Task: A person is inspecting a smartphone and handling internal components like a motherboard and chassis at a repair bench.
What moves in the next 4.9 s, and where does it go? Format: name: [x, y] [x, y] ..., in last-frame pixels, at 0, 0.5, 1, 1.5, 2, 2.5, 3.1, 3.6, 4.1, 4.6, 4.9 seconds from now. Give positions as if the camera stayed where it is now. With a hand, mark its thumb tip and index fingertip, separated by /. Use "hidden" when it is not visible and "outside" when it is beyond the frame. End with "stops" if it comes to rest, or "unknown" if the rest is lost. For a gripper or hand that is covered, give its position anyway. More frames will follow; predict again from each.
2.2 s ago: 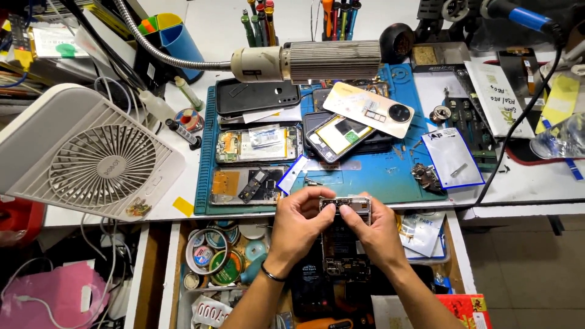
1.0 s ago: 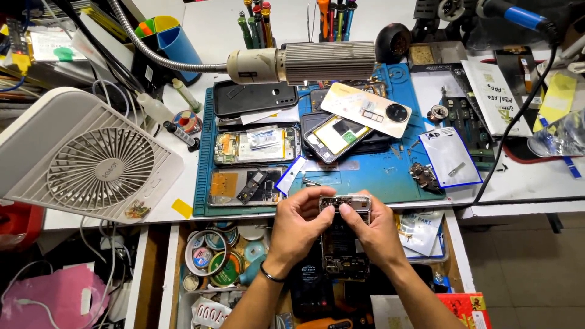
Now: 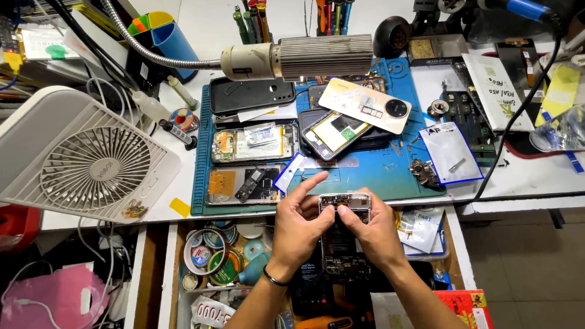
left hand: [330, 210]/[325, 176] [326, 210]/[317, 171] [326, 208]/[312, 167] [330, 210]/[313, 165] [329, 211]/[314, 168] [332, 206]/[316, 162] [332, 206]/[314, 162] [332, 210]/[324, 180] [330, 208]/[317, 166] stops

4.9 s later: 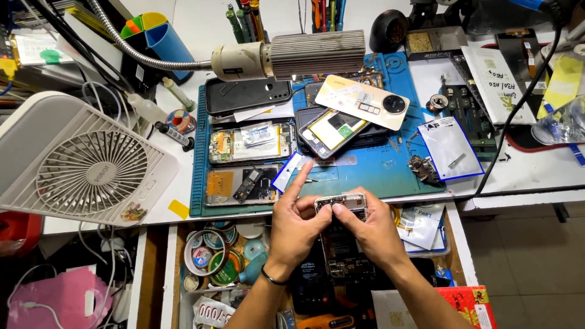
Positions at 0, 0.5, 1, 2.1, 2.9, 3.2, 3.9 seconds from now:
opened smartphone with exposed battery and motherboard: [346, 237] [340, 236] [341, 236] [353, 221] [352, 202] [336, 227] [342, 201]
left hand: [330, 209]/[310, 164] [323, 208]/[293, 160] [325, 208]/[291, 157] [334, 211]/[295, 156] [349, 226]/[346, 180] [335, 235]/[393, 246] [288, 196]/[283, 152]
right hand: [330, 206]/[334, 207] [333, 218]/[331, 203] [333, 219]/[332, 204] [358, 192]/[358, 175] [414, 184]/[353, 173] [377, 192]/[319, 220] [371, 195]/[333, 189]

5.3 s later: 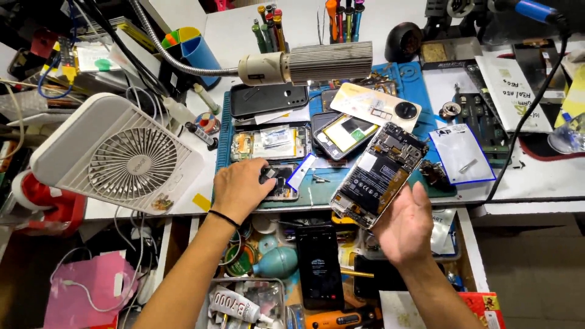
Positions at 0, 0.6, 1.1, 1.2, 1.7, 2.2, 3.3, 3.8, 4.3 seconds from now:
opened smartphone with exposed battery and motherboard: [378, 176] [377, 176] [378, 176] [377, 177] [367, 184] [366, 185] [379, 178] [381, 178] [391, 174]
small black speaker module: [266, 175] [268, 176] [264, 169] [278, 174] [359, 201] [356, 189] [367, 192] [362, 195] [315, 167]
left hand: [273, 180]/[266, 168] [272, 184]/[268, 172] [274, 174]/[272, 154] [276, 177]/[275, 153] [350, 214]/[348, 186] [341, 193]/[342, 166] [366, 211]/[369, 149] [374, 202]/[361, 143] [312, 184]/[274, 139]
right hand: [421, 186]/[390, 165] [420, 186]/[388, 165] [422, 188]/[391, 169] [415, 184]/[384, 163] [395, 186]/[364, 166] [369, 197]/[366, 174] [378, 193]/[379, 172] [379, 193]/[382, 169] [412, 191]/[387, 162]

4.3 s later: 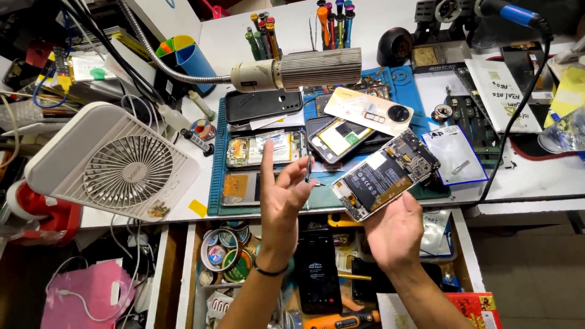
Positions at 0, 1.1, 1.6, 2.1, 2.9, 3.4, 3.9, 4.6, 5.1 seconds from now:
small black speaker module: [308, 170] [333, 186] [338, 189] [337, 192] [338, 193] [338, 193] [332, 196] stops
left hand: [306, 187]/[268, 143] [349, 210]/[277, 149] [350, 210]/[308, 157] [347, 214]/[313, 156] [344, 216]/[320, 163] [353, 220]/[319, 167] [334, 194]/[303, 157] [334, 188]/[310, 152] [343, 200]/[328, 159]
right hand: [405, 191]/[380, 163] [379, 193]/[373, 184] [378, 196]/[371, 191] [378, 195]/[371, 192] [378, 197]/[372, 191] [373, 193]/[369, 201] [373, 195]/[365, 182] [375, 195]/[368, 177] [374, 196]/[363, 189]

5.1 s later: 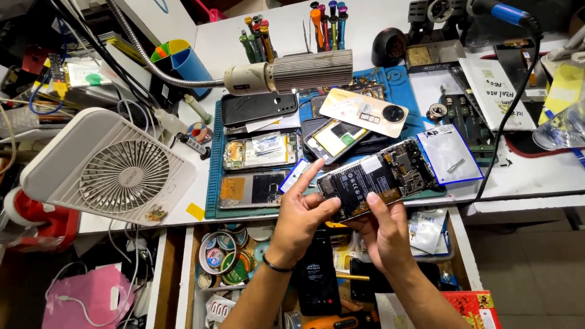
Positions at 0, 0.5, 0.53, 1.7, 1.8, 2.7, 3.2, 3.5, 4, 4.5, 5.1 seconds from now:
opened smartphone with exposed battery and motherboard: [374, 180] [368, 183] [368, 183] [380, 175] [381, 175] [368, 181] [368, 182] [369, 181] [373, 180] [365, 183] [350, 193]
small black speaker module: [329, 195] [334, 198] [334, 198] [335, 196] [336, 196] [338, 204] [339, 206] [336, 207] [332, 208] [331, 211] [337, 220]
left hand: [339, 200]/[323, 160] [340, 202]/[306, 156] [339, 201]/[306, 156] [337, 204]/[302, 156] [339, 204]/[305, 156] [336, 204]/[309, 155] [322, 192]/[313, 163] [327, 195]/[315, 163] [325, 196]/[329, 194] [323, 196]/[325, 197] [318, 211]/[333, 202]
right hand: [370, 196]/[359, 189] [370, 193]/[357, 188] [370, 193]/[357, 185] [347, 211]/[374, 169] [347, 209]/[377, 168] [351, 213]/[347, 180] [353, 213]/[348, 184] [347, 216]/[351, 177] [344, 219]/[358, 182] [341, 218]/[347, 185] [349, 216]/[339, 183]

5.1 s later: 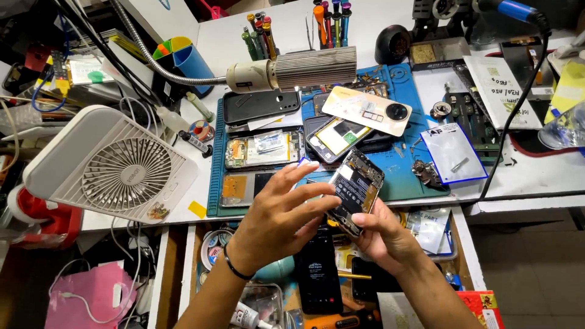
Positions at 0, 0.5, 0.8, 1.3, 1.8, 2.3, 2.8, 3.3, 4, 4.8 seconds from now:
opened smartphone with exposed battery and motherboard: [354, 193] [353, 195] [353, 194] [352, 195] [365, 183] [370, 181] [373, 180] [340, 199] [339, 208] [361, 201]
small black speaker module: [341, 220] [347, 226] [346, 226] [345, 227] [331, 210] [332, 211] [334, 206] hidden hidden [326, 215]
left hand: [322, 211]/[337, 202] [342, 218]/[342, 216] [340, 216]/[340, 218] [337, 217]/[337, 218] [307, 203]/[309, 164] [326, 200]/[327, 164] [311, 187]/[303, 144] [342, 225]/[318, 155] [339, 208]/[321, 154] [310, 189]/[316, 181]
right hand: [353, 216]/[343, 183] [352, 216]/[341, 185] [352, 217]/[342, 186] [349, 219]/[343, 189] [342, 219]/[357, 185] [342, 222]/[358, 191] [344, 217]/[358, 182] [318, 240]/[331, 217] [312, 236]/[331, 204] [332, 219]/[353, 203]

